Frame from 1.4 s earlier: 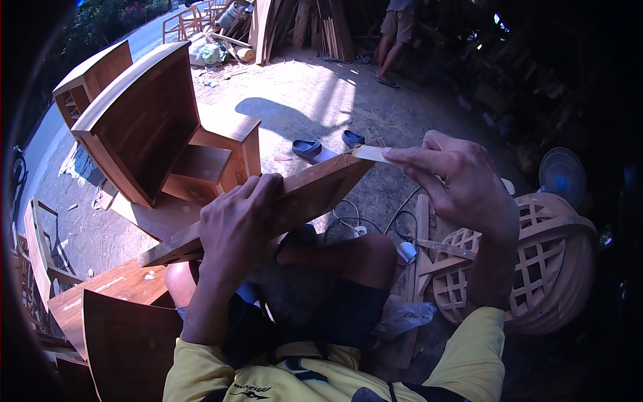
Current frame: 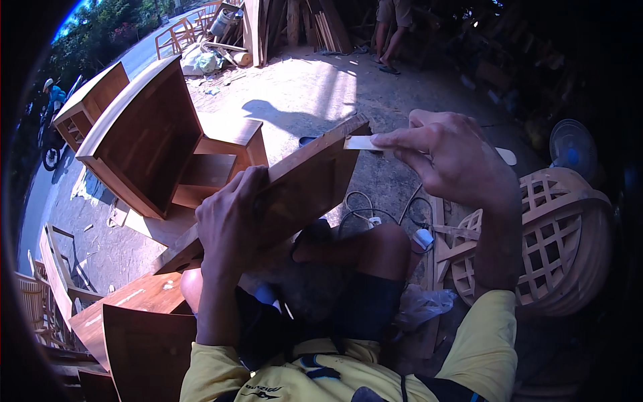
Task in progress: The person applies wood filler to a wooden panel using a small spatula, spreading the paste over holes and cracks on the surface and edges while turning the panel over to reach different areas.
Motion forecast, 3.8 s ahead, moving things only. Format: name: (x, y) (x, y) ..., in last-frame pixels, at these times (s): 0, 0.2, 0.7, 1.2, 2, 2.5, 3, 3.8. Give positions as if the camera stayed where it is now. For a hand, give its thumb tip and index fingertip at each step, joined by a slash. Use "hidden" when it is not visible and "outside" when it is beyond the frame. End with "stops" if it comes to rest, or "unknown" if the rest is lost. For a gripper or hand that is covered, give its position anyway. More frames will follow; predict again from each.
wooden cabinet door panel: (281, 196) (281, 188) (287, 169) (267, 158) (269, 157) (270, 163) (271, 170) (250, 158)
small flat spatula: (412, 147) (417, 110) (392, 136) (338, 190) (301, 189) (296, 238) (331, 239) (352, 195)
left hand: (270, 190)/(262, 179) (272, 164)/(259, 157) (312, 96)/(290, 94) (279, 69)/(278, 62) (290, 74)/(288, 64) unknown
right hand: (406, 151)/(388, 137) (413, 124)/(406, 105) (377, 132)/(377, 139) (336, 200)/(337, 193) (302, 198)/(303, 184) (295, 246)/(299, 235) (328, 235)/(334, 233) (350, 180)/(345, 180)

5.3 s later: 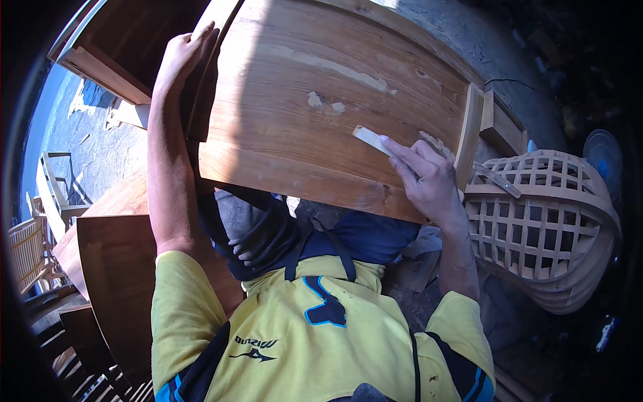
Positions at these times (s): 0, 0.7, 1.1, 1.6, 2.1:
small flat spatula: (394, 152) (378, 163) (425, 148) (470, 189) (487, 111)
left hand: (212, 29)/(207, 44) (199, 24)/(196, 54) (186, 27)/(187, 56) (177, 37)/(176, 49) (193, 41)/(193, 50)
right hand: (399, 161)/(389, 135) (373, 167)/(358, 146) (426, 156)/(424, 132) (468, 191)/(470, 183) (485, 114)/(485, 103)

